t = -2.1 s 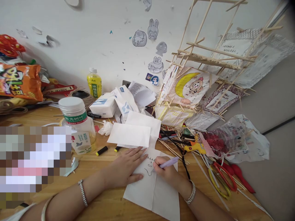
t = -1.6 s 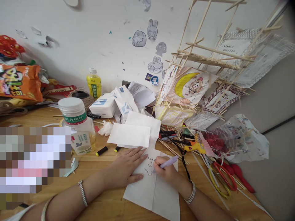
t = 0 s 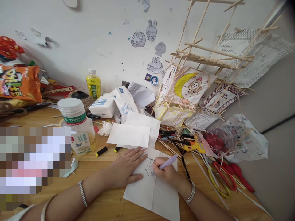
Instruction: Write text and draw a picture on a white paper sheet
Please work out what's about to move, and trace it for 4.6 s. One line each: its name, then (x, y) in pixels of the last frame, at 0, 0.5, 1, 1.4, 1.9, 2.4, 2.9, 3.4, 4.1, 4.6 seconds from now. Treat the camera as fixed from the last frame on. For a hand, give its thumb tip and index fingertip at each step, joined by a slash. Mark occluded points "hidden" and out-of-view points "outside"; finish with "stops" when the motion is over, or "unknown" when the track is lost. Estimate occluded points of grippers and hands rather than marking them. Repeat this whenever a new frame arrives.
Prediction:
light purple pen: (165, 164) (165, 164) (165, 164) (182, 149) (180, 162) (183, 170) (171, 167) (168, 166) (168, 169) (168, 169)
white paper sheet with text and drawing: (153, 184) (154, 181) (154, 179) (154, 177) (156, 177) (159, 167) (152, 169) (153, 171) stops
right hand: (153, 165)/(160, 171) (153, 164)/(161, 170) (153, 165)/(161, 170) (172, 143)/(171, 150) (168, 147)/(165, 144) (171, 156)/(166, 146) (153, 164)/(155, 162) (153, 163)/(158, 167) stops

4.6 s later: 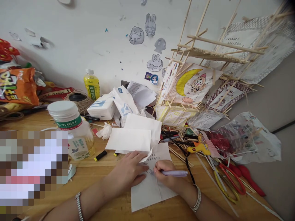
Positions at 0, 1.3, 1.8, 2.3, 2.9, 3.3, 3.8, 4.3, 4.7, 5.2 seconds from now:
light purple pen: (171, 173) (172, 169) stops

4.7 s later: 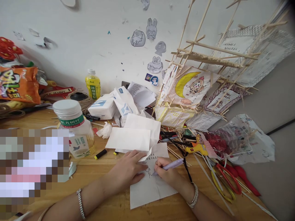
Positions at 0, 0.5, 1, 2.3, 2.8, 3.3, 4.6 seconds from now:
light purple pen: (170, 166) (170, 168) (170, 169) (169, 173) (169, 172) stops
right hand: (156, 167)/(161, 170) (155, 169)/(160, 173) (156, 168)/(162, 172) (154, 172)/(160, 176) (154, 174)/(161, 177) (154, 172)/(160, 176) (156, 171)/(162, 175)

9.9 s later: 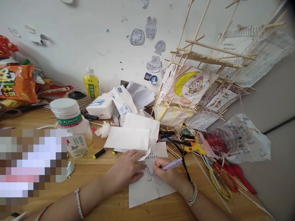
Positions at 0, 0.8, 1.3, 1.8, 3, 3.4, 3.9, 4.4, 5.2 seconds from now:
light purple pen: (169, 166) (183, 154) (183, 151) (180, 162) (166, 165) stops
white paper sheet with text and drawing: (152, 174) (154, 167) (154, 166) (150, 181) (147, 183) stops
left hand: (140, 172)/(147, 169) (134, 158)/(144, 148) (128, 142)/(137, 131) (142, 158)/(142, 143) (142, 172)/(149, 165) stops
right hand: (155, 167)/(161, 171) (175, 141)/(174, 141) (171, 148)/(167, 144) (167, 153)/(161, 147) (152, 164)/(160, 169) (152, 164)/(159, 169) (152, 162)/(161, 168) (152, 164)/(160, 170) (152, 164)/(159, 169)

